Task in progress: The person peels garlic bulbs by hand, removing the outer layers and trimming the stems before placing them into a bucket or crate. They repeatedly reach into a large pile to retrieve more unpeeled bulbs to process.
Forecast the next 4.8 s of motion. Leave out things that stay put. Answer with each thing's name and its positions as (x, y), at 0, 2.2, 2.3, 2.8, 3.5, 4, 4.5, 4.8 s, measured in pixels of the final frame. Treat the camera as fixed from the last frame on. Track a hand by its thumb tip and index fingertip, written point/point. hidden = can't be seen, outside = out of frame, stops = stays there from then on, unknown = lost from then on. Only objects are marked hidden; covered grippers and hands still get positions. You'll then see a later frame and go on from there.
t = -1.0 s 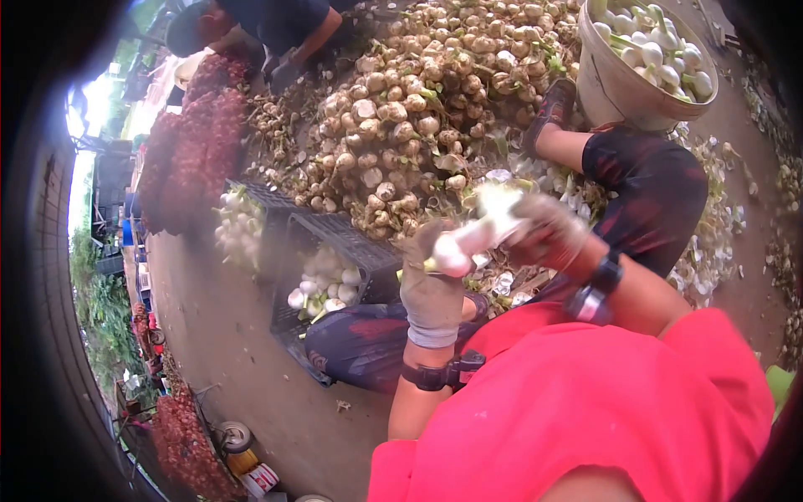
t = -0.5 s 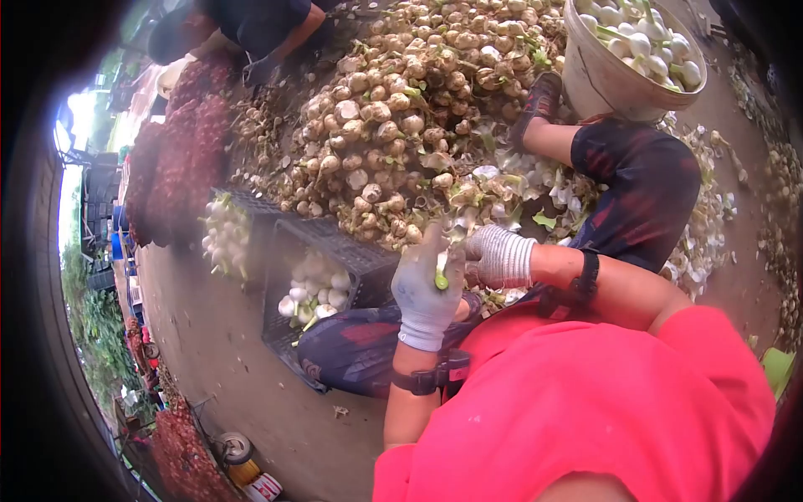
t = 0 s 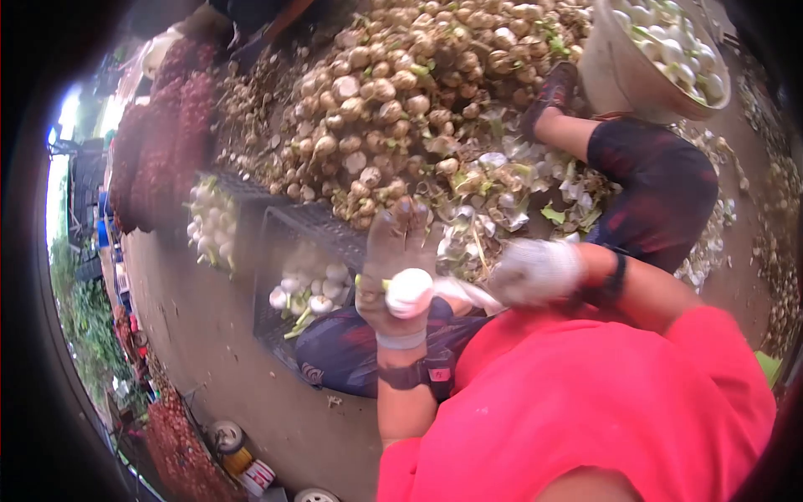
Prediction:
garlic bulb with green stem: (409, 292) (481, 313) (464, 303) (486, 335) (471, 264) hidden hidden hidden
garlic bulb with green stem: hidden (487, 272) (494, 253) (519, 301) (541, 225) (696, 15) hidden hidden
left hand: (376, 275)/(389, 215) (449, 263)/(470, 251) (468, 269)/(456, 254) (490, 297)/(492, 291) (424, 218)/(461, 209) (535, 149)/(538, 146) (410, 195)/(423, 195) (410, 193)/(416, 188)
right hand: (509, 303)/(507, 302) (526, 265)/(507, 260) (528, 259)/(512, 262) (525, 256)/(519, 244) (523, 248)/(489, 201) (696, 32)/(698, 8) (465, 99)/(475, 109) (452, 147)/(455, 138)

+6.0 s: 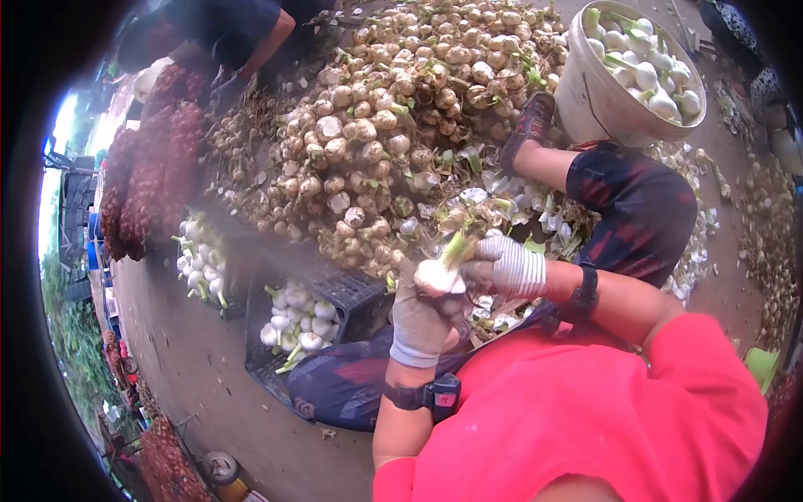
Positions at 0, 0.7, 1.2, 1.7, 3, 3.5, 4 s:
garlic bulb with green stem: (437, 276) (415, 285) (380, 263) (390, 266) hidden hidden hidden
garlic bulb with green stem: hidden hidden hidden (388, 212) (459, 302) (472, 336) (446, 283)
left hand: (404, 266)/(433, 257) (392, 274)/(409, 259) (370, 258)/(379, 236) (381, 246)/(385, 243) (445, 306)/(437, 292) (436, 341)/(445, 322) (451, 297)/(450, 283)
right hand: (461, 272)/(450, 273) (446, 273)/(448, 263) (509, 258)/(496, 244) (399, 213)/(395, 208) (481, 319)/(473, 326) (492, 289)/(483, 280) (472, 281)/(467, 267)

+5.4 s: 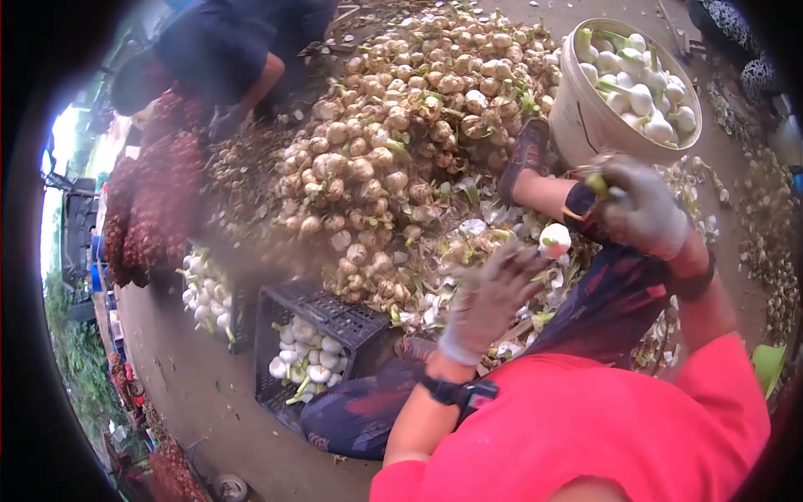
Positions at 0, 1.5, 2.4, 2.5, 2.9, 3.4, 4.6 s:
garlic bulb with green stem: hidden (439, 329) (446, 374) (450, 373) (419, 345) (424, 341) (438, 362)
left hand: (478, 270)/(527, 236) (453, 335)/(423, 309) (444, 369)/(442, 361) (429, 358)/(441, 358) (399, 344)/(408, 341) (412, 335)/(413, 334) (413, 363)/(413, 356)
right hand: (592, 217)/(579, 191) (442, 305)/(442, 313) (464, 373)/(455, 374) (467, 367)/(456, 368) (460, 350)/(449, 317) (440, 335)/(443, 321) (435, 301)/(434, 296)

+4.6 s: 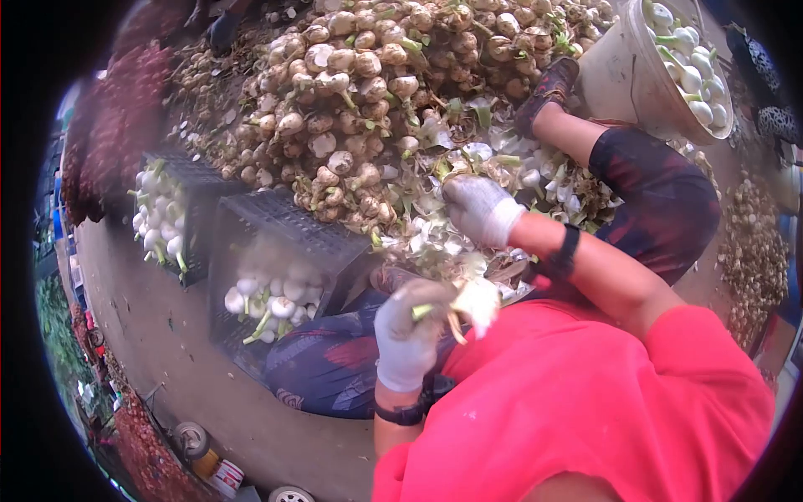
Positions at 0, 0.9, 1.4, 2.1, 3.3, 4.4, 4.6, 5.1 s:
garlic bulb with green stem: (476, 301) (385, 244) (390, 234) (496, 334) (528, 356) (501, 390) (442, 350) (442, 354)
garlic bulb with green stem: hidden hidden hidden (494, 293) (525, 303) (520, 347) (434, 303) (429, 309)
left hand: (441, 301)/(440, 291) (347, 286)/(351, 263) (347, 221)/(368, 211) (500, 304)/(476, 252) (509, 306)/(531, 281) (490, 374)/(496, 333) (405, 339)/(425, 290) (413, 337)/(427, 312)
right hand: (452, 223)/(451, 217) (471, 267)/(470, 265) (410, 165)/(399, 160) (556, 244)/(520, 223) (547, 299)/(535, 296) (558, 298)/(553, 284) (612, 373)/(603, 361) (591, 376)/(560, 358)

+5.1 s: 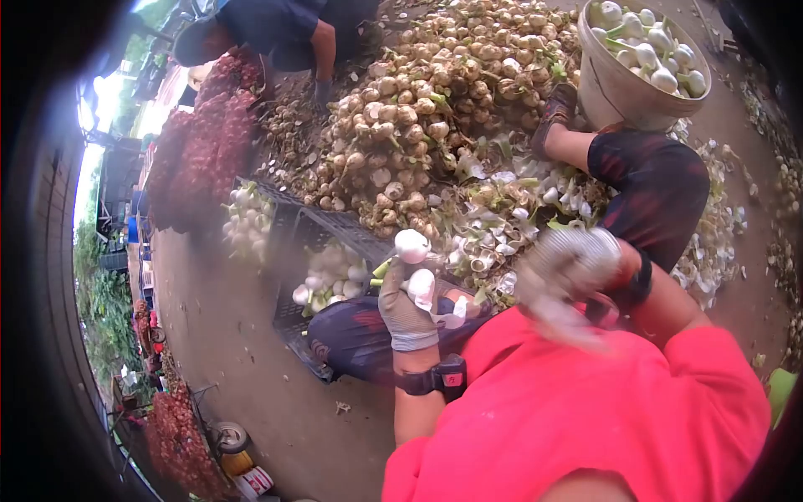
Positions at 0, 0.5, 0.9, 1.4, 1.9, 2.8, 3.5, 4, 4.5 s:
garlic bulb with green stem: (422, 285) (442, 268) (476, 238) hidden hidden hidden hidden hidden hidden
garlic bulb with green stem: (412, 246) (476, 245) (498, 219) hidden hidden hidden hidden hidden hidden
left hand: (399, 264)/(411, 250) (417, 238)/(404, 216) (475, 221)/(473, 204) (529, 242)/(525, 227) (557, 200)/(554, 199) (475, 242)/(478, 247) (444, 279)/(442, 275) (440, 248)/(418, 226) (350, 207)/(356, 204)
right hand: (532, 296)/(505, 281) (470, 262)/(447, 229) (487, 228)/(486, 216) (650, 24)/(648, 12) (644, 50)/(642, 24) (682, 61)/(686, 49) (573, 155)/(563, 149) (430, 249)/(409, 222) (427, 143)/(430, 144)

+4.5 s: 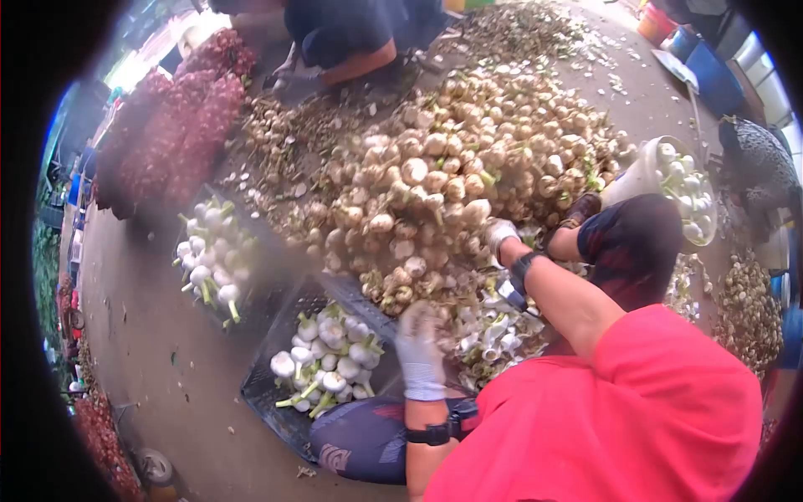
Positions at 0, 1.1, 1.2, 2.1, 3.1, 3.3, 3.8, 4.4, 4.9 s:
garlic bulb with green stem: hidden (549, 369) (550, 353) (340, 352) hidden hidden hidden hidden hidden
garlic bulb with green stem: hidden hidden hidden hidden (543, 346) (550, 366) (541, 381) (521, 376) (394, 349)
left hand: (431, 312)/(426, 304) (526, 357)/(528, 341) (541, 366)/(530, 349) (326, 381)/(331, 360) (540, 356)/(537, 328) (537, 377)/(552, 352) (519, 370)/(532, 360) (482, 375)/(495, 361) (395, 375)/(371, 356)
right hand: (476, 230)/(475, 229) (578, 362)/(570, 366) (568, 360)/(559, 362) (600, 333)/(596, 323) (549, 330)/(544, 342) (557, 345)/(550, 359) (567, 367)/(551, 370) (565, 370)/(565, 363) (538, 327)/(524, 302)

